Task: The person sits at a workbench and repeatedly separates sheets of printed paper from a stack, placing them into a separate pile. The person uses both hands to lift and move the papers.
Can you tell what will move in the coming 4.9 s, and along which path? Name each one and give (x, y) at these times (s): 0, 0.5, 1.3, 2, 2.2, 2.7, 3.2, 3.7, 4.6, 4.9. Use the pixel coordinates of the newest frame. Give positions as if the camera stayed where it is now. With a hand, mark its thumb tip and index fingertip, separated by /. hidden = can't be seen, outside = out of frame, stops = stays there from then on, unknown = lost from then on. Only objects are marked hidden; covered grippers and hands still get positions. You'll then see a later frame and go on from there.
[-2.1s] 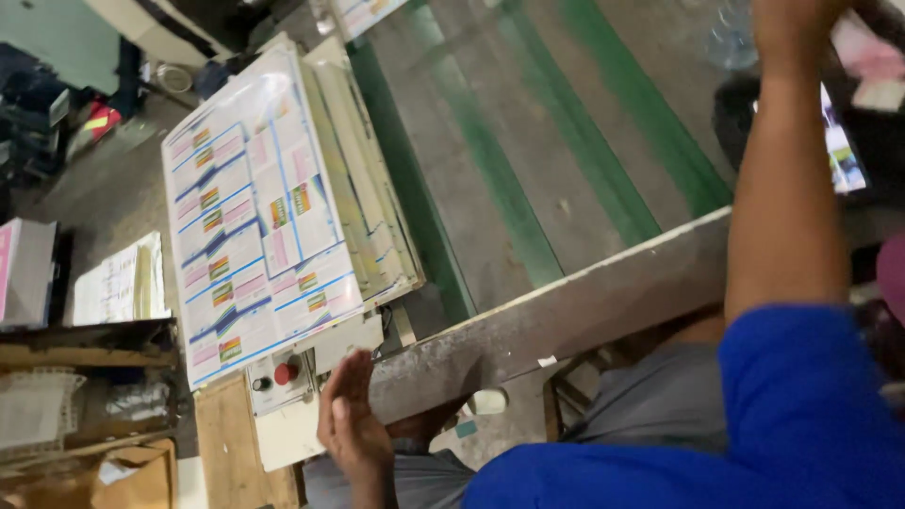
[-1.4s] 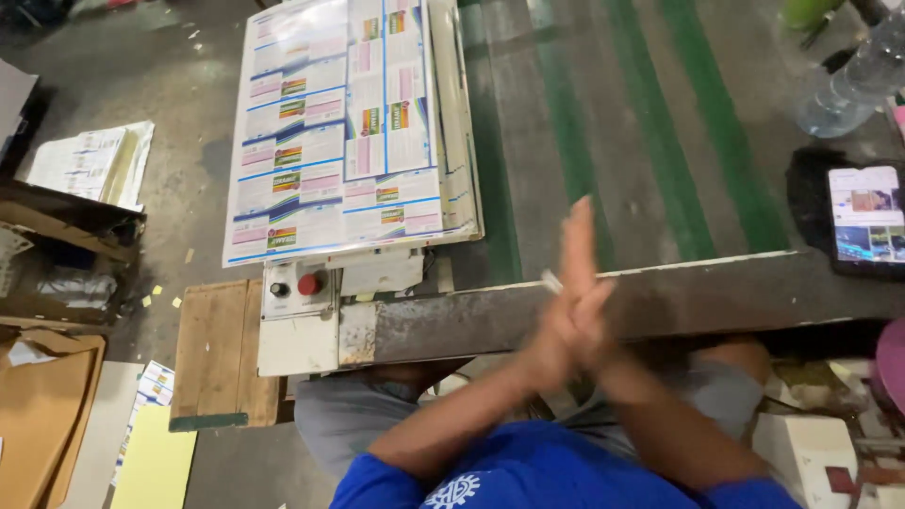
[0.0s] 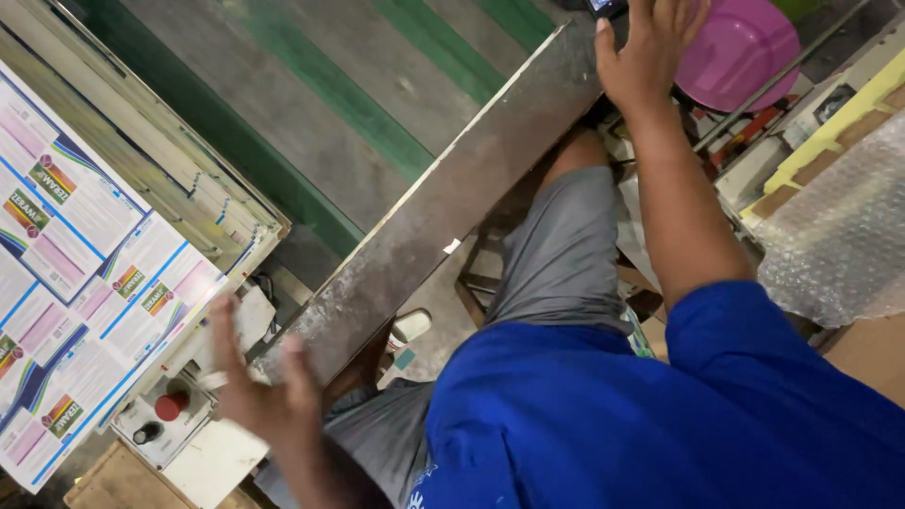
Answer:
printed label sheet: (64, 269) (64, 269) (88, 276) (254, 69) (253, 83) (208, 34) (149, 258) stops
left hand: (295, 330)/(226, 306) (201, 355)/(95, 362) (231, 356)/(211, 339) (187, 360)/(103, 377) (169, 395)/(91, 425) (204, 455)/(166, 481) (160, 433)/(127, 447) (161, 427)/(144, 430) (179, 401)/(167, 410) (157, 422)/(136, 421)
right hand: (610, 29)/outside (617, 40)/outside (381, 289)/(360, 243) (428, 115)/(425, 102) (404, 98)/(399, 89) (342, 25)/(338, 19) (367, 114)/(365, 97) (311, 275)/(294, 249) (209, 372)/(201, 368) (175, 383)/(175, 388)

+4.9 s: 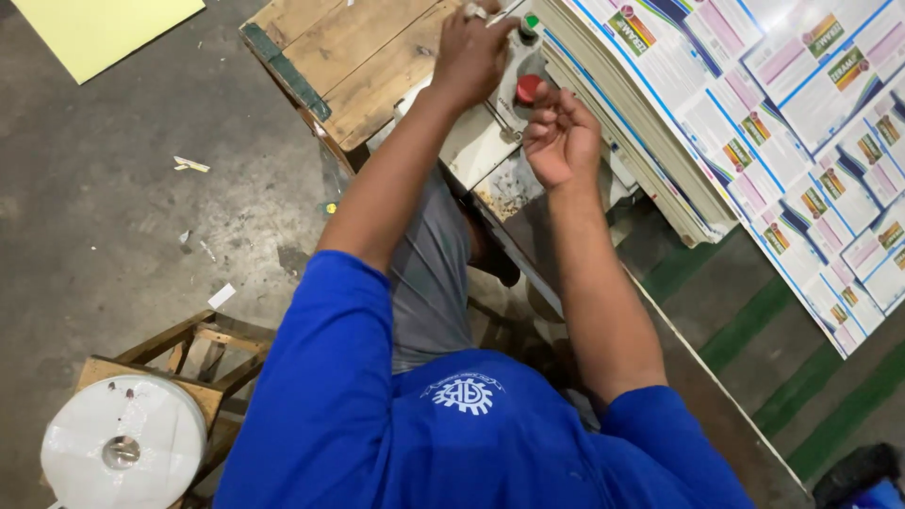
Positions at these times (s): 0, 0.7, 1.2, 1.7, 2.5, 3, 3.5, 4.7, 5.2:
printed label sheet: (749, 71) (749, 71) (749, 71) (749, 71) (749, 71) (749, 71) (749, 71) (749, 71) (820, 133)
black control knob: hidden hidden hidden hidden hidden hidden hidden (563, 81) (531, 94)
left hand: (506, 44)/(516, 21) (523, 44)/(532, 22) (538, 59)/(543, 47) (542, 59)/(537, 46) (536, 67)/(542, 62) (537, 71)/(529, 62) (546, 53)/(549, 50) (681, 201)/(744, 117) (733, 244)/(765, 242)
right hand: (563, 93)/(552, 87) (576, 88)/(566, 85) (589, 103)/(564, 46) (584, 108)/(556, 50) (590, 120)/(555, 61) (590, 121)/(549, 61) (588, 118)/(553, 59) (609, 319)/(601, 276) (629, 366)/(633, 330)

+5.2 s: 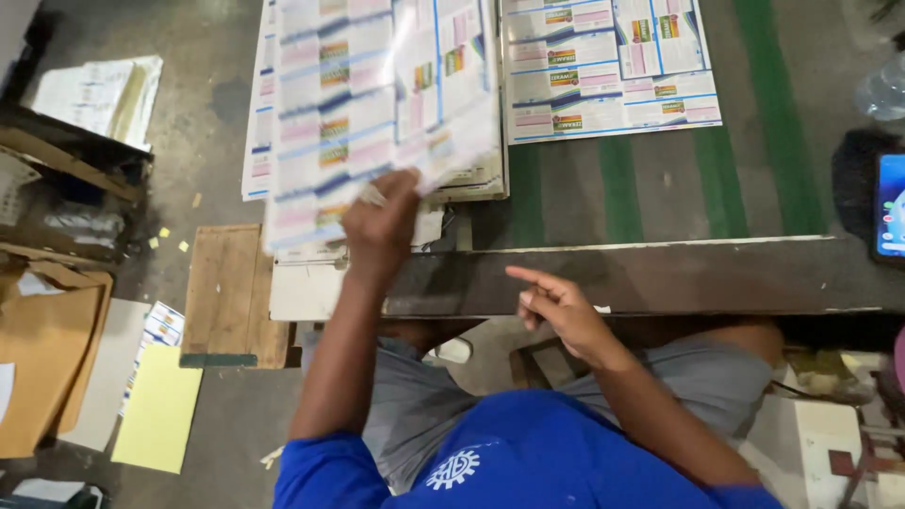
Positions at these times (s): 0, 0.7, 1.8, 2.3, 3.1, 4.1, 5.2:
printed label sheet: (382, 99) (548, 200) (618, 205) (616, 205) (623, 198) (621, 192) (618, 86)
black control knob: (277, 242) (296, 257) (285, 234) (286, 228) (282, 226) (285, 221) (284, 233)
left hand: (413, 190)/(415, 173) (304, 246)/(280, 243) (295, 228)/(283, 229) (296, 227)/(272, 226) (291, 224)/(280, 222) (294, 218)/(276, 223) (290, 232)/(278, 229)
right hand: (525, 298)/(510, 272) (662, 298)/(664, 284) (725, 341)/(728, 327) (734, 339)/(730, 329) (751, 331)/(737, 318) (717, 340)/(717, 322) (674, 204)/(671, 199)

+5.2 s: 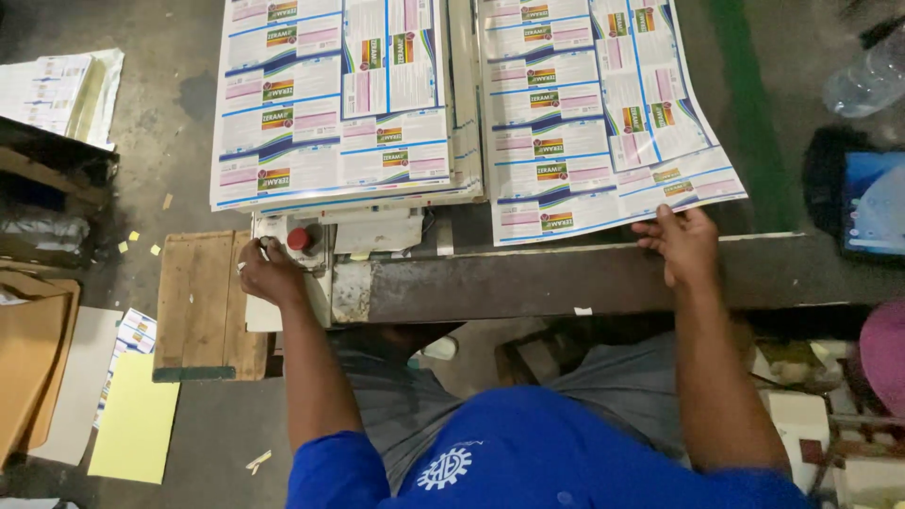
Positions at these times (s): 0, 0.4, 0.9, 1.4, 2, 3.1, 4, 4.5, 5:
printed label sheet: (601, 106) (597, 63) outside outside outside hidden hidden hidden hidden
printed label sheet: (332, 88) (332, 88) (332, 88) (423, 108) (549, 143) (596, 76) (648, 6) (648, 6) hidden
printed label sheet: hidden hidden hidden (267, 82) (267, 82) (342, 83) (471, 113) (586, 162) (621, 170)
printed label sheet: hidden hidden hidden hidden hidden hidden (284, 84) (284, 84) (352, 93)
left hand: (271, 245)/(258, 242) (266, 247)/(234, 251) (393, 227)/(343, 175) (442, 242)/(449, 215) (423, 204)/(401, 168) (377, 203)/(377, 182) (498, 241)/(485, 201) (404, 201)/(367, 160) (381, 179)/(379, 164)
right hand: (663, 207)/(660, 201) (647, 150)/(643, 145) (631, 188)/(639, 174) (520, 271)/(510, 244) (654, 251)/(655, 237) (647, 165)/(642, 159) (596, 234)/(588, 225) (719, 271)/(718, 257) (725, 291)/(722, 281)

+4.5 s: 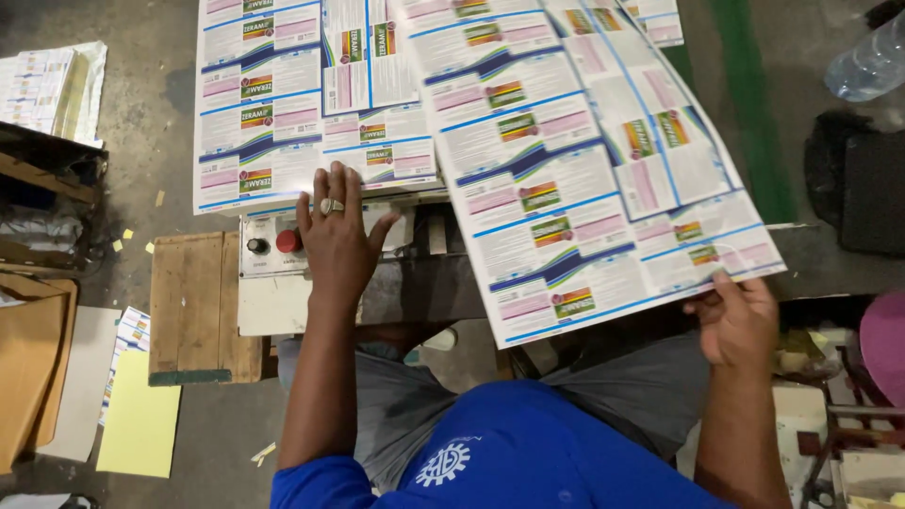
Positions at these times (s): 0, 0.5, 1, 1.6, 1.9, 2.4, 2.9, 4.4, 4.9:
printed label sheet: (580, 163) (618, 168) (593, 115) (611, 80) (611, 80) hidden hidden hidden hidden
printed label sheet: (311, 85) (325, 111) (332, 117) (408, 149) (468, 171) (600, 175) (618, 193) (606, 28) (606, 28)
printed label sheet: hidden hidden hidden (215, 150) (215, 150) (215, 150) (215, 150) (387, 106) (473, 141)
black control knob: (257, 246) (257, 246) (257, 246) (257, 246) (257, 246) (262, 223) (260, 233) stops
left hand: (391, 212)/(350, 172) (362, 196)/(359, 181) (371, 209)/(368, 193) (517, 274)/(508, 246) (366, 245)/(343, 222) (257, 219)/(240, 223) (265, 224)/(253, 228) (451, 232)/(451, 200) (439, 220)/(413, 175)
right hand: (719, 273)/(718, 258) (726, 292)/(723, 280) (690, 222)/(685, 214) (548, 262)/(538, 242) (613, 260)/(607, 246) (748, 306)/(741, 294) (744, 331)/(740, 323) (573, 255)/(568, 229) (614, 248)/(604, 241)

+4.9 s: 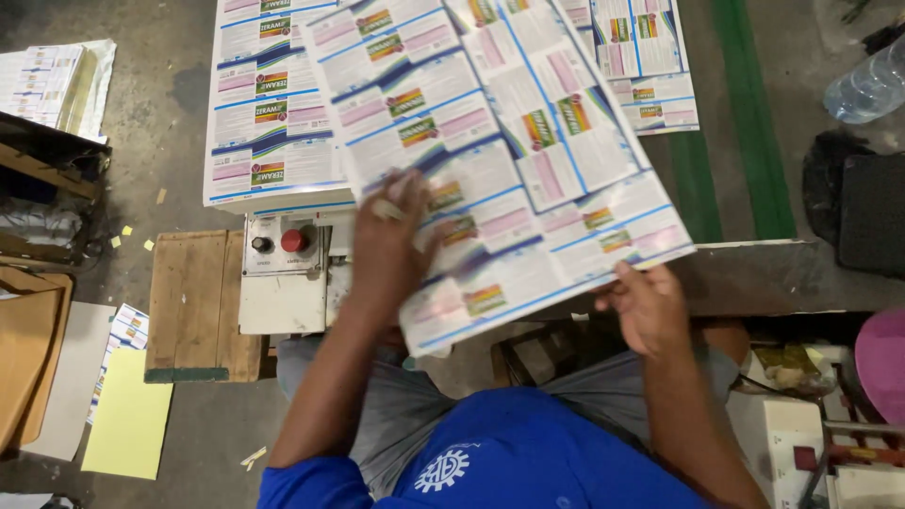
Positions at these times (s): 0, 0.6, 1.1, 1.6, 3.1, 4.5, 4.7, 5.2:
printed label sheet: (488, 156) (623, 187) (622, 182) (605, 126) hidden hidden hidden hidden
printed label sheet: (269, 99) (333, 106) (352, 128) (348, 131) (629, 193) (631, 101) stops
printed label sheet: hidden hidden hidden hidden (326, 109) (433, 148) (453, 160) (580, 176)
left hand: (448, 231)/(425, 186) (365, 200)/(359, 174) (369, 214)/(370, 189) (371, 218)/(372, 192) (357, 183)/(355, 168) (518, 275)/(517, 250) (522, 290)/(517, 251) (401, 192)/(365, 147)
right hand: (619, 265)/(610, 257) (738, 317)/(733, 306) (705, 319)/(701, 310) (684, 249)/(682, 237) (728, 325)/(726, 314) (563, 278)/(553, 254) (578, 259)/(568, 247) (703, 298)/(700, 283)

